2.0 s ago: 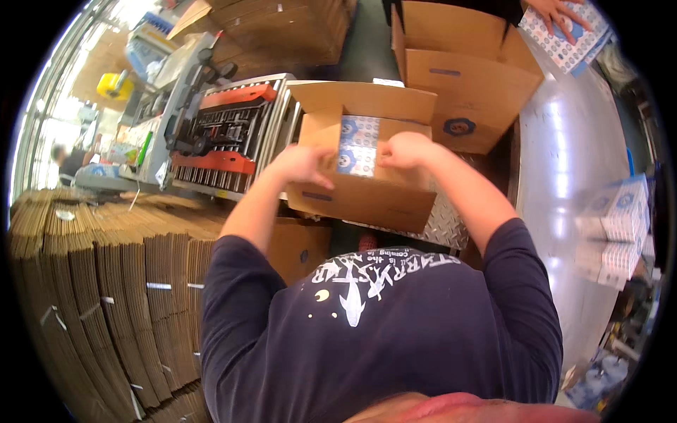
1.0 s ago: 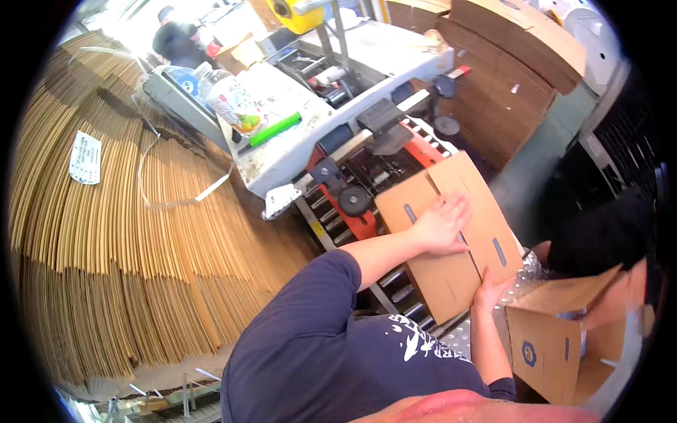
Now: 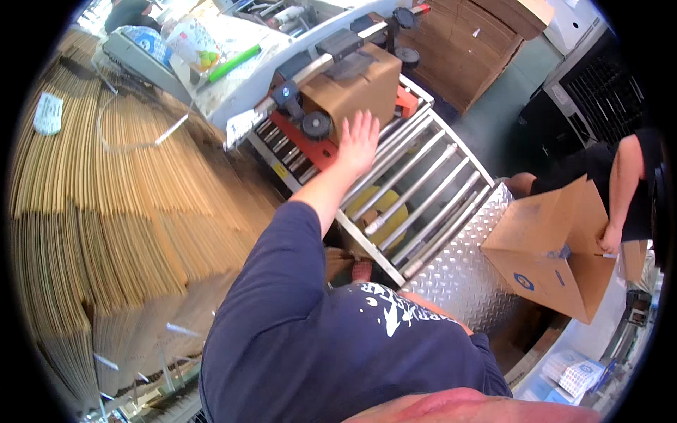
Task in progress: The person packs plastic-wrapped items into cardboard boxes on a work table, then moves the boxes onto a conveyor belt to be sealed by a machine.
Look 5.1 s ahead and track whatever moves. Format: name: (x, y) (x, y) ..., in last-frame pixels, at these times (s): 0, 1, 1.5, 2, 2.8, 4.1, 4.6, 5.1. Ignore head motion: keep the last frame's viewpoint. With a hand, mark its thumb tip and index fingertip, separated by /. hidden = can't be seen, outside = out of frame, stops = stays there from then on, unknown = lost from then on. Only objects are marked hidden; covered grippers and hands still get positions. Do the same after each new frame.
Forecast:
brown cardboard box: hidden hidden hidden hidden (484, 403) (509, 338) (496, 316) (495, 316)

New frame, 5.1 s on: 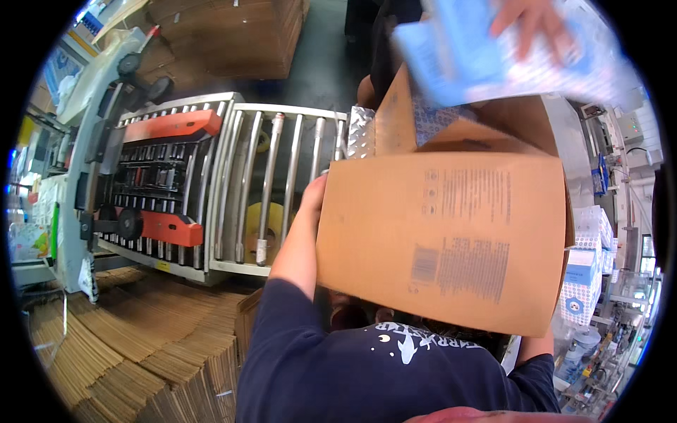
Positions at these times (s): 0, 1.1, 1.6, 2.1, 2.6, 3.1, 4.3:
brown cardboard box: (444, 238) (461, 240) (443, 224) (397, 248) (416, 233) (426, 238) (426, 238)
three blue-and-white tissue packs: hidden (571, 257) (571, 257) (571, 257) (572, 241) (545, 259) (570, 272)
left hand: (326, 176)/(337, 178) (467, 336)/(462, 325) (310, 370)/(298, 359) (301, 275)/(292, 235) (378, 280)/(356, 245) (505, 270)/(502, 237) (550, 311)/(559, 292)
right hand: (544, 266)/(521, 260) (554, 272)/(571, 236) (539, 238)/(554, 206) (498, 266)/(512, 240) (581, 225)/(581, 217) (580, 236)/(576, 236) (559, 352)/(573, 326)

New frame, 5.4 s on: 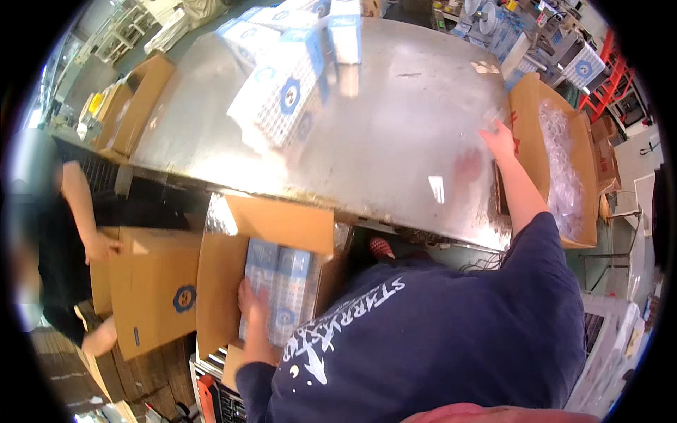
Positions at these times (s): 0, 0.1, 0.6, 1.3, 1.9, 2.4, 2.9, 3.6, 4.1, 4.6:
three blue-and-white tissue packs: (279, 288) (280, 289) (304, 280) (304, 280) (304, 280) (304, 280) (304, 280) (304, 280) (304, 280) hidden
three blue-and-white tissue packs: (286, 79) (286, 79) (286, 79) (274, 95) (268, 99) (265, 95) (266, 93) (373, 132) (355, 82) (283, 309)
clear plastic adhesive hook: (491, 121) (492, 121) (482, 120) (482, 141) (473, 133) hidden hidden hidden hidden hidden
left hand: (265, 287)/(249, 276) (284, 296)/(258, 280) (246, 247)/(242, 250) (268, 115)/(243, 89) (267, 114)/(240, 91) (268, 121)/(238, 95) (265, 116)/(236, 94) (338, 155)/(322, 149) (282, 107)/(247, 81) (271, 306)/(236, 281)
right hand: (482, 132)/(494, 121) (486, 131)/(500, 119) (471, 117)/(482, 115) (484, 130)/(490, 130) (465, 117)/(465, 117) (295, 236)/(270, 234) (345, 39)/(338, 36) (427, 115)/(415, 96) (408, 98)/(388, 98) (312, 262)/(264, 244)

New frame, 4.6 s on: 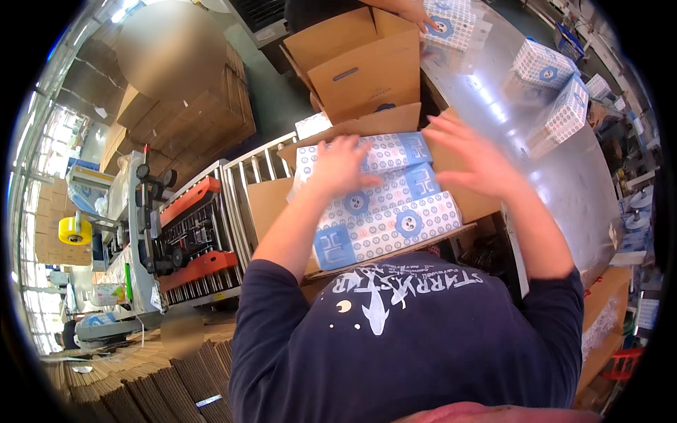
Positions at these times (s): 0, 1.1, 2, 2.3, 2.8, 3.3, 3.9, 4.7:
brown cardboard box: (370, 196) (359, 179) (313, 182) (238, 199) (203, 207) (183, 222) hidden hidden
brown cardboard box: hidden (328, 315) hidden hidden hidden hidden (310, 336) (312, 332)
three blue-and-white tissue packs: (376, 199) (363, 193) hidden hidden hidden hidden hidden hidden
left hand: (371, 188)/(366, 149) (366, 273)/(365, 237) (254, 168)/(252, 159) (212, 193)/(198, 184) (199, 203)/(179, 203) (217, 229)/(201, 218) (321, 337)/(298, 339) (318, 349)/(317, 347)
right hand: (445, 186)/(433, 144) (392, 188)/(373, 161) (346, 175)/(351, 166) (255, 186)/(258, 174) (203, 186)/(212, 173) (319, 252)/(321, 251) (443, 232)/(441, 228) (401, 258)/(399, 252)

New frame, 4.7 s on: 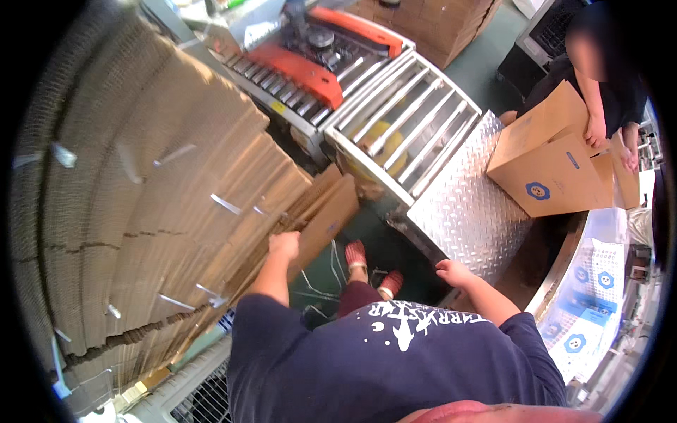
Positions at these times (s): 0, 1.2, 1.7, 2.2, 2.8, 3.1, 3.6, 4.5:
brown cardboard box: (307, 227) (568, 209) (552, 180) (530, 196) (532, 162) (527, 204) (479, 179) (522, 210)
left hand: (295, 245)/(295, 242) (557, 113)/(571, 81) (509, 240)/(528, 229) (505, 169)/(503, 142) (525, 140)/(524, 124) (493, 201)/(496, 181) (431, 169)/(419, 124) (558, 278)/(561, 272)
right hand: (439, 274)/(439, 268) (607, 265)/(611, 239) (537, 218)/(538, 198) (547, 234)/(559, 207) (588, 226)/(579, 205) (561, 264)/(568, 243) (508, 254)/(526, 231) (583, 349)/(594, 352)

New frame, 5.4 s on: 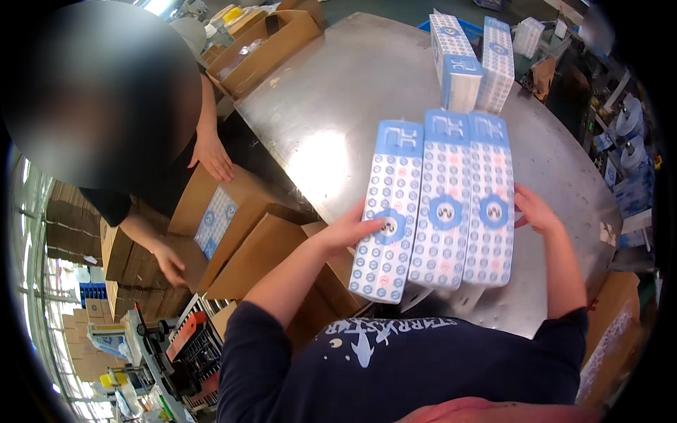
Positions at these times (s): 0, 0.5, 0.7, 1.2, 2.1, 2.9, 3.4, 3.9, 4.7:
three blue-and-white tissue packs: (439, 209) (426, 194) (408, 212) (281, 348) (333, 351) (333, 351) (333, 351) (333, 351) hidden
clear plastic adhesive hook: hidden hidden hidden hidden hidden hidden (427, 360) (301, 331) hidden
clear plastic adhesive hook: hidden hidden hidden hidden hidden hidden (455, 323) (270, 320) hidden
left hand: (387, 225)/(386, 205) (359, 291)/(370, 252) (342, 315)/(356, 280) (263, 337)/(269, 312) (346, 334)/(342, 319) (348, 332)/(352, 318) (373, 348)/(383, 308) (259, 321)/(265, 314) (434, 156)/(435, 129)
right hand: (502, 205)/(497, 204) (488, 277)/(483, 238) (458, 286)/(463, 250) (360, 369)/(353, 340) (549, 366)/(551, 365) (573, 371)/(573, 371) (429, 349)/(427, 340) (290, 319)/(300, 319) (610, 367)/(615, 366)

